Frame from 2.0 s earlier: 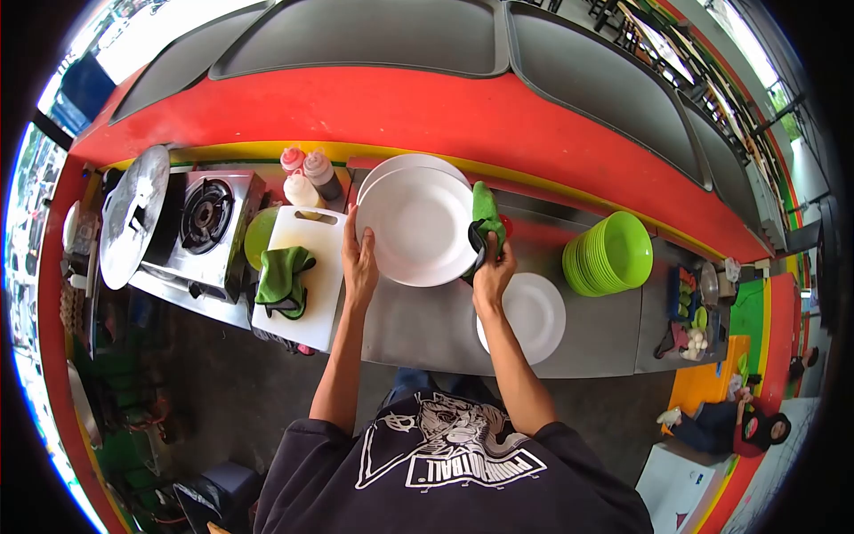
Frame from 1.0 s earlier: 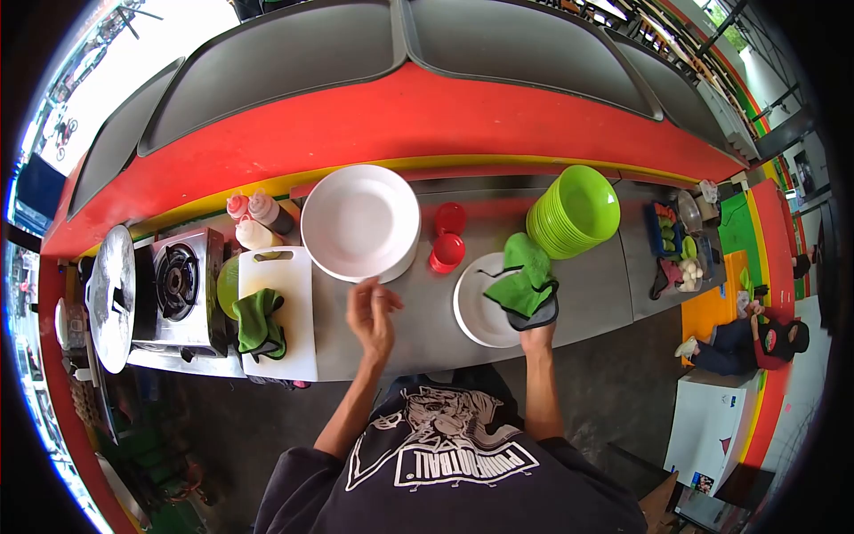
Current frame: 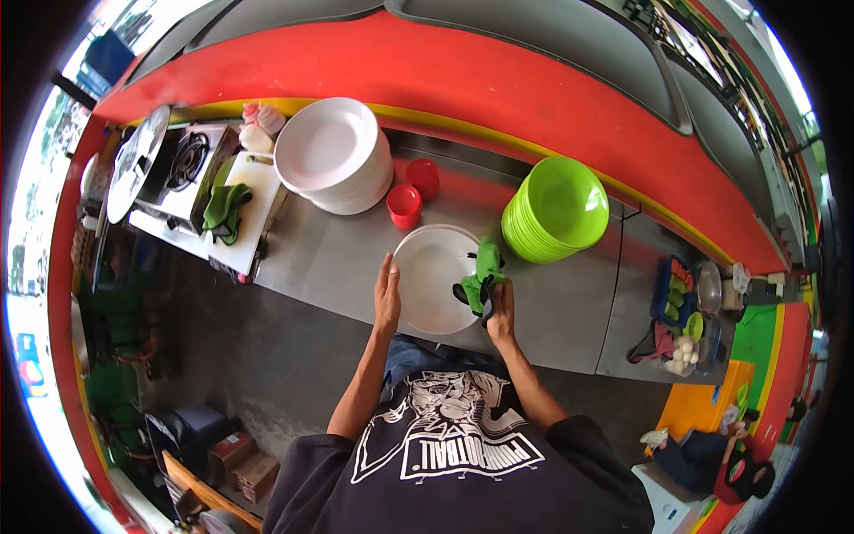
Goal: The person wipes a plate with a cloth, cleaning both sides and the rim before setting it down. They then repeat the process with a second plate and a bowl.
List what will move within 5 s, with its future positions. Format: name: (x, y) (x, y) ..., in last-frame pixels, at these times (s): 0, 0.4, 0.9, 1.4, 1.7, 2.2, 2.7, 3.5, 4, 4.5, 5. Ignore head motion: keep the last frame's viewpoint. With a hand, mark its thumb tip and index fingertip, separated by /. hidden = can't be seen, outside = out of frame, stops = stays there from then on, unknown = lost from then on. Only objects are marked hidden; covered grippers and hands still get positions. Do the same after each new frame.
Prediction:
white plate: (439, 279) (438, 286) (413, 295) (426, 322) (401, 314) (419, 320) (412, 311) (413, 320) (392, 324) (416, 360) (392, 315)
green cloth with black trim: (482, 278) (484, 283) (513, 276) (423, 294) (417, 321) (420, 309) (411, 317) (435, 290) (445, 330) (432, 325) (437, 335)
left hand: (394, 268)/(391, 253) (394, 283)/(397, 270) (357, 295)/(375, 284) (366, 315)/(383, 305) (338, 318)/(358, 306) (353, 313)/(372, 301) (344, 308)/(363, 297) (354, 317)/(372, 306) (323, 329)/(345, 315) (375, 333)/(385, 327) (327, 327)/(347, 316)
right hand: (499, 283)/(489, 282) (507, 283)/(493, 280) (534, 303)/(519, 293) (407, 319)/(410, 282) (417, 353)/(417, 311) (384, 343)/(376, 297) (380, 357)/(373, 314) (396, 315)/(400, 268) (434, 312)/(447, 301) (411, 329)/(432, 298) (430, 317)/(447, 306)

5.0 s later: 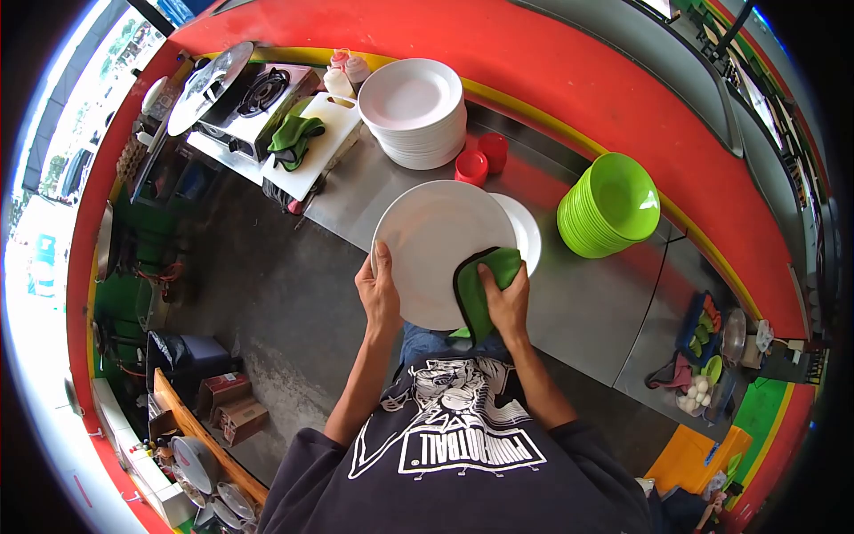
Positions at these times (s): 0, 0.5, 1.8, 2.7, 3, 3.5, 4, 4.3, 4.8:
white plate: (444, 255) (452, 318) (447, 251) (448, 264) (469, 309) (459, 272) (487, 291) (475, 277) (471, 284)
green cloth with black trim: (483, 287) (478, 283) (487, 271) (495, 276) (498, 276) (509, 266) (504, 259) (501, 245) (556, 246)
left hand: (381, 243)/(402, 242) (427, 268)/(437, 269) (399, 254)/(400, 246) (396, 236)/(405, 238) (443, 263)/(442, 268) (410, 239)/(420, 244) (437, 242)/(448, 249) (418, 234)/(430, 245) (405, 232)/(424, 241)
right hand: (481, 266)/(498, 261) (457, 282)/(476, 257) (485, 249)/(501, 248) (492, 252)/(513, 244) (475, 269)/(500, 240) (511, 233)/(523, 231) (445, 278)/(443, 230) (493, 230)/(509, 194) (559, 276)/(551, 260)

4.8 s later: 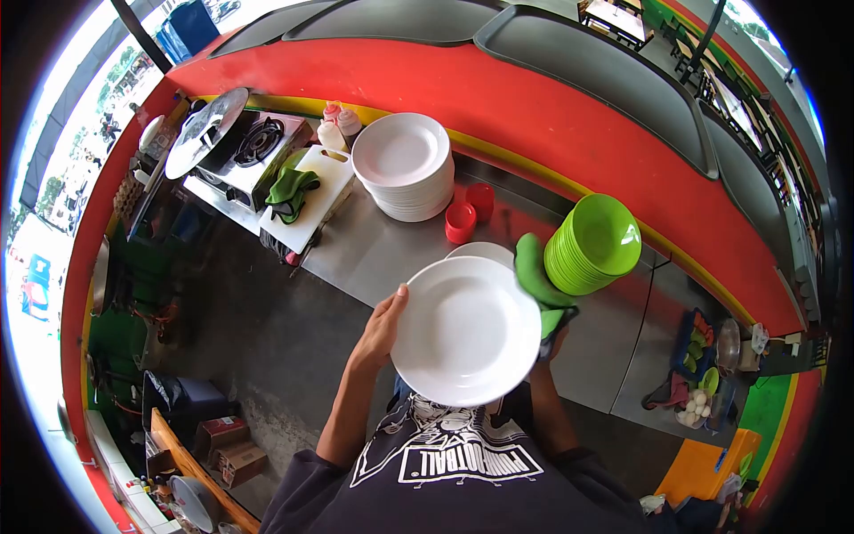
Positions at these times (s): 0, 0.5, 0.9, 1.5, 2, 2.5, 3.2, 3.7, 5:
white plate: (466, 331) (463, 294) (457, 343) (444, 319) (457, 356) (447, 319) (468, 359) (466, 307) (433, 278)
green cloth with black trim: (543, 290) (526, 315) (485, 316) (496, 316) (474, 330) (500, 340) (491, 328) (519, 328) (450, 315)
left hand: (402, 287)/(420, 294) (398, 296)/(414, 293) (426, 305)/(428, 320) (376, 298)/(407, 305) (408, 310)/(428, 324) (376, 309)/(406, 319) (439, 316)/(443, 324) (393, 299)/(417, 302) (361, 290)/(389, 283)
right hand: (547, 317)/(539, 304) (549, 287)/(529, 277) (450, 316)/(448, 285) (491, 320)/(513, 290) (434, 337)/(430, 302) (515, 310)/(502, 308) (458, 322)/(457, 293) (536, 298)/(517, 302) (420, 361)/(431, 318)

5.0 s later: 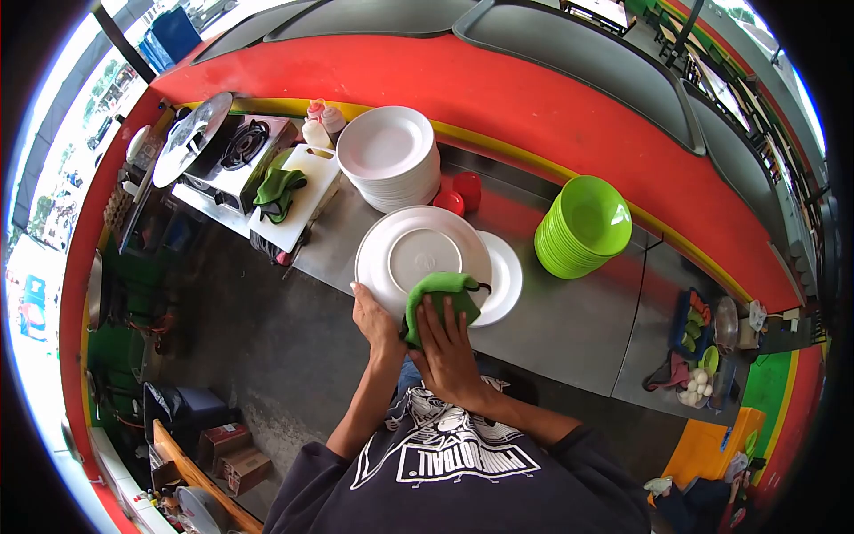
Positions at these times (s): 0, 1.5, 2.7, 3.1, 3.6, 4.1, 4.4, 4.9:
white plate: (423, 266) (458, 302) (385, 156) (384, 149) (384, 141) stops
green cloth with black trim: (442, 302) (494, 262) (431, 158) (425, 158) (422, 181) (475, 264) (517, 293) (544, 307)
left hand: (351, 283)/(379, 274) (374, 291)/(383, 309) (341, 153)/(332, 141) (342, 149)/(333, 141) (335, 163)/(327, 157) (403, 249)/(398, 237) (439, 285)/(432, 271) (446, 289)/(421, 274)
right hand: (414, 351)/(423, 306) (530, 259)/(489, 254) (429, 148)/(442, 150) (428, 146)/(437, 147) (449, 165)/(445, 164) (506, 251)/(498, 244) (554, 283)/(547, 274) (575, 297)/(565, 289)

